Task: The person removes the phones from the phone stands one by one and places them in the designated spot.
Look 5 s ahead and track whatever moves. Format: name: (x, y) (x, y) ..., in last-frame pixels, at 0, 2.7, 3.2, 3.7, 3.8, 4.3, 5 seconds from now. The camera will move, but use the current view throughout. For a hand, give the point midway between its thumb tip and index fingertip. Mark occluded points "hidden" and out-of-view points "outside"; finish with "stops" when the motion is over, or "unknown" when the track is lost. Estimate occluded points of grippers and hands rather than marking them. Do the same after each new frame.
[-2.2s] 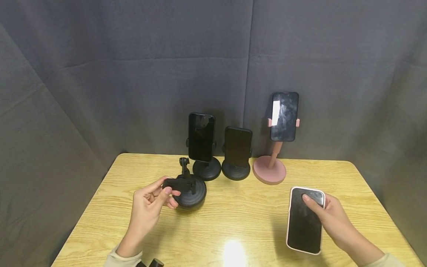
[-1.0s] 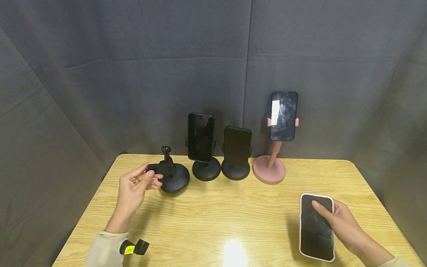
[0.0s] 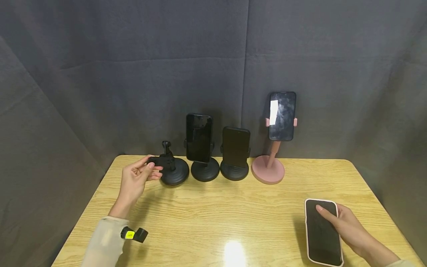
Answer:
phone in pale pink case: (324, 232) hidden hidden (360, 247) (361, 247) (363, 248) (365, 251)

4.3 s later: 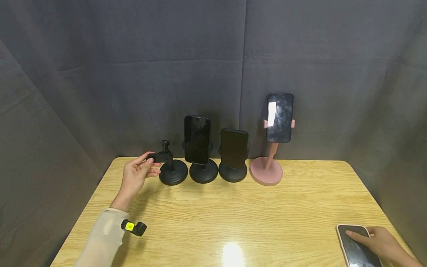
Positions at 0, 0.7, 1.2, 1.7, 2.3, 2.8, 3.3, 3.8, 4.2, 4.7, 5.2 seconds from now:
left hand: (159, 153) (159, 154) (158, 157) (157, 164) (160, 169) (167, 172) (174, 175) (178, 178) (179, 177) (181, 172) (180, 168)
right hand: (346, 228) (348, 230) (348, 228) (350, 219) (342, 213) (329, 211) (311, 211) (291, 208) (279, 203) (258, 196) (242, 190)

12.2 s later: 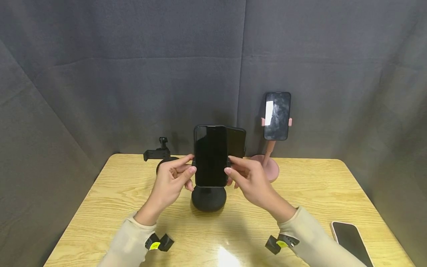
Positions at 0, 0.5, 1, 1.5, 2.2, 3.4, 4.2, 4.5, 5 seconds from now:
black phone: (211, 156) (217, 162) (226, 170) (234, 177) (236, 185) (238, 192) stops
black round-base phone stand: (209, 197) (214, 203) (221, 209) (228, 215) (228, 220) (228, 223) stops
left hand: (197, 161) (202, 166) (210, 173) (218, 179) (220, 186) (221, 191) (222, 191) stops
right hand: (226, 163) (233, 169) (240, 176) (247, 182) (249, 189) (251, 178) (238, 172) stops

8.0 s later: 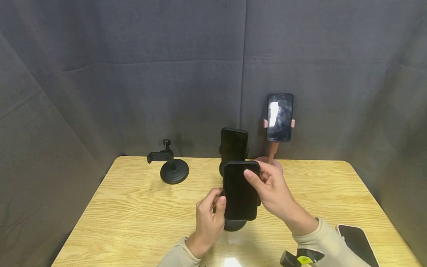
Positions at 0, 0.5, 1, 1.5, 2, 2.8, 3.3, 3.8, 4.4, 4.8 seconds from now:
black phone: (241, 191) (240, 190) (241, 188) (240, 185) (241, 183) (241, 181) (241, 180) (241, 177) (241, 175) (240, 174)
right hand: (240, 170) (240, 169) (241, 166) (240, 164) (240, 161) (240, 159) (239, 157) (239, 154) (240, 152) (240, 151)

